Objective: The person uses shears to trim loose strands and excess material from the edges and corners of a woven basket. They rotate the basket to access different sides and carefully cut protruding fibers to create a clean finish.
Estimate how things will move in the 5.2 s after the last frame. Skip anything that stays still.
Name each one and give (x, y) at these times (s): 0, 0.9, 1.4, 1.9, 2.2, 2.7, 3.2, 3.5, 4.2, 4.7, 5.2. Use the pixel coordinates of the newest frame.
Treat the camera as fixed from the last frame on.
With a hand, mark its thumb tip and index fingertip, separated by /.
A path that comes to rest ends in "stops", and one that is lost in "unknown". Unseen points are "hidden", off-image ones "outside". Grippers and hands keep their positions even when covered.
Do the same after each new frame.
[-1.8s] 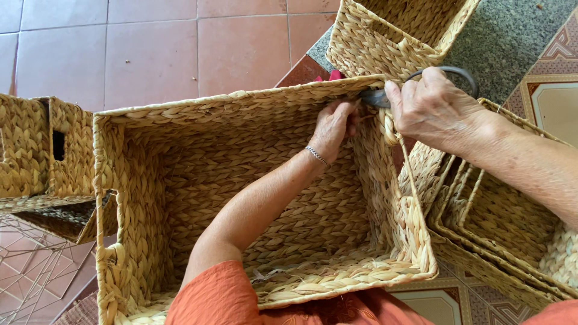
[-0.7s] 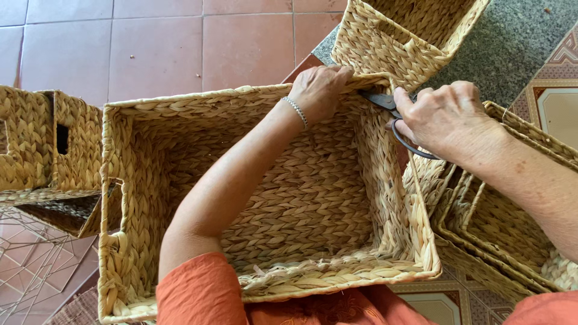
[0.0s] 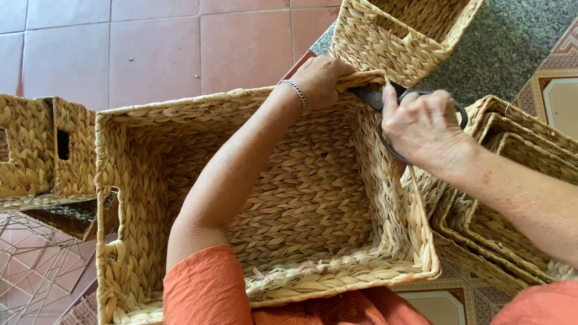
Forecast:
dark metal shears: (387, 108) (383, 110) (380, 107) (459, 81) (453, 93) (438, 108) (418, 106) (417, 112) (402, 105) (388, 104) (401, 93)
left hand: (332, 89)/(357, 77) (334, 88)/(352, 80) (336, 88)/(352, 78) (356, 101)/(358, 94) (373, 89)/(372, 99) (366, 107)/(365, 103) (366, 98)/(368, 98) (355, 106)/(358, 103) (365, 111)/(364, 111) (356, 111)/(359, 110) (364, 102)/(370, 106)
right hand: (403, 108)/(389, 83) (391, 119)/(388, 90) (388, 114)/(384, 89) (442, 104)/(449, 71) (436, 122)/(450, 74) (433, 143)/(440, 90) (435, 106)/(429, 81) (437, 102)/(449, 95) (435, 93)/(437, 88) (418, 107)/(428, 106) (428, 84)/(422, 72)

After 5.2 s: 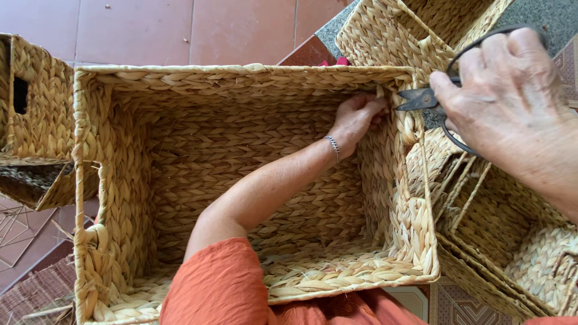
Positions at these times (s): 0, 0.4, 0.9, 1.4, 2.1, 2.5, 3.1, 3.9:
dark metal shears: (438, 97) (416, 89) (408, 87) (407, 86) (440, 90) (440, 91) (440, 93) (427, 100)
left hand: (382, 99)/(386, 104) (371, 103)/(375, 111) (368, 101)/(375, 110) (367, 97)/(370, 109) (374, 104)/(377, 108) (378, 105)/(384, 112) stops
right hand: (470, 92)/(466, 79) (440, 81)/(433, 68) (423, 81)/(406, 65) (422, 75)/(417, 62) (440, 129)/(455, 89) (419, 109)/(454, 101) (423, 105)/(458, 108) (407, 119)/(440, 105)

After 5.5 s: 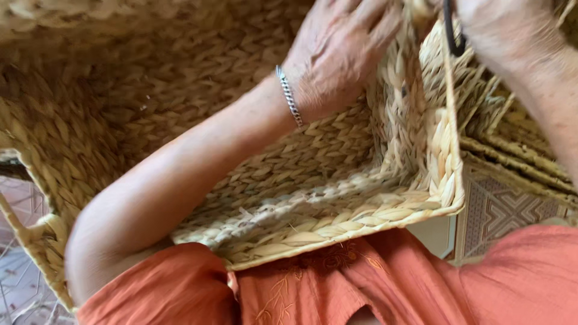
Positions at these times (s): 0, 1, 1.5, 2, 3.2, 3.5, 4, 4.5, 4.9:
large rectangular woven basket: (230, 99) (243, 113) (245, 119) (249, 128) (230, 115) (205, 108) (234, 138) stops
dark metal shears: (453, 32) (454, 210) (444, 209) hidden (402, 202) (398, 227) (398, 224) (288, 205) (276, 209)
left hand: (377, 41)/(379, 20) (372, 176)/(370, 173) (368, 172)/(372, 166) (377, 185)/(387, 175) (325, 110)/(329, 91) (284, 119)/(276, 115) (222, 215)/(230, 205) (229, 221)/(242, 202) (234, 220)/(249, 197)
right hand: (429, 20)/outside (468, 255)/(441, 177) (445, 246)/(430, 183) unknown

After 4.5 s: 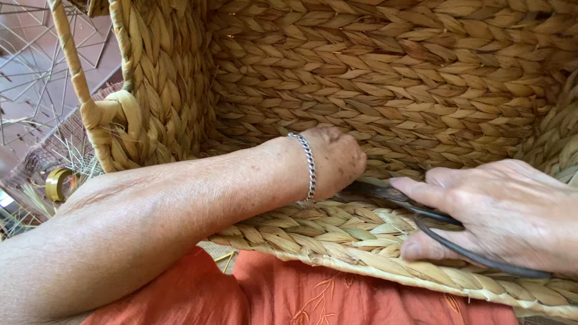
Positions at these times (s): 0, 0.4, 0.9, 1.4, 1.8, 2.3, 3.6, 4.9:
large rectangular woven basket: (370, 81) (370, 85) (365, 96) (411, 101) (406, 103) (407, 99) (409, 84) (411, 37)
dark metal shears: (415, 209) (401, 209) (563, 214) (552, 303) (505, 305) (503, 304) outside outside
left hand: (322, 183)/(343, 165) (330, 185)/(354, 164) (343, 180)/(342, 172) (433, 264)/(428, 250) (428, 262)/(423, 250) (436, 256)/(431, 244) (552, 271)/(564, 253) (544, 193)/(571, 186)
right hand: (407, 251)/(403, 183) (384, 231)/(382, 194) (530, 276)/(552, 170) outside/(555, 263) outside/(507, 266) outside/(498, 265) outside (554, 262)/(555, 191)

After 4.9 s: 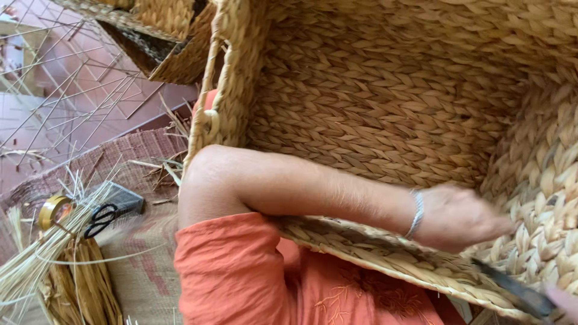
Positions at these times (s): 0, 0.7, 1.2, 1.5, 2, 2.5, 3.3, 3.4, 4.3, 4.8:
large rectangular woven basket: (388, 113) (351, 122) (328, 120) (331, 119) (327, 117) (303, 107) (305, 112) (306, 112) (323, 108) (335, 118)
dark metal shears: (528, 296) (455, 288) (462, 269) (400, 212) (335, 215) (330, 225) (329, 226) (323, 221) (336, 192) (326, 189)
left hand: (480, 234)/(498, 229) (233, 150)/(238, 147) (260, 197)/(264, 192) (259, 199)/(261, 192) (256, 183)/(261, 171) (253, 155)/(254, 141) (254, 162)/(255, 146) (253, 162)/(254, 146) (224, 161)/(215, 145) (211, 157)/(202, 98)
right hand: (499, 305)/(495, 243) (480, 303)/(450, 268) (467, 279)/(443, 226) (408, 258)/(381, 191) (341, 251)/(319, 200) (346, 262)/(318, 199) (342, 273)/(322, 205) (331, 269)/(314, 203) (324, 211)/(346, 197) (310, 205)/(334, 197)

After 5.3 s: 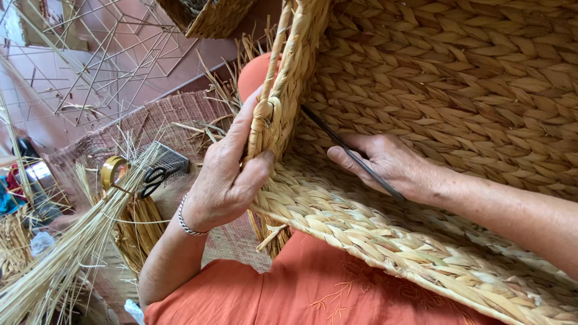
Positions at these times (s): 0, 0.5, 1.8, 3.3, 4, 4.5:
dark metal shears: (345, 147) (344, 149) (332, 135) (345, 123) (339, 117) (341, 107)
left hand: (260, 156)/(258, 87) (264, 149)/(258, 90) (266, 88)/(275, 66) (261, 108)/(268, 84) stops
right hand: (334, 154)/(349, 162) (333, 152)/(345, 161) (322, 155)/(365, 155) (335, 137)/(358, 134) (339, 126)/(339, 127) (333, 122)/(360, 123)

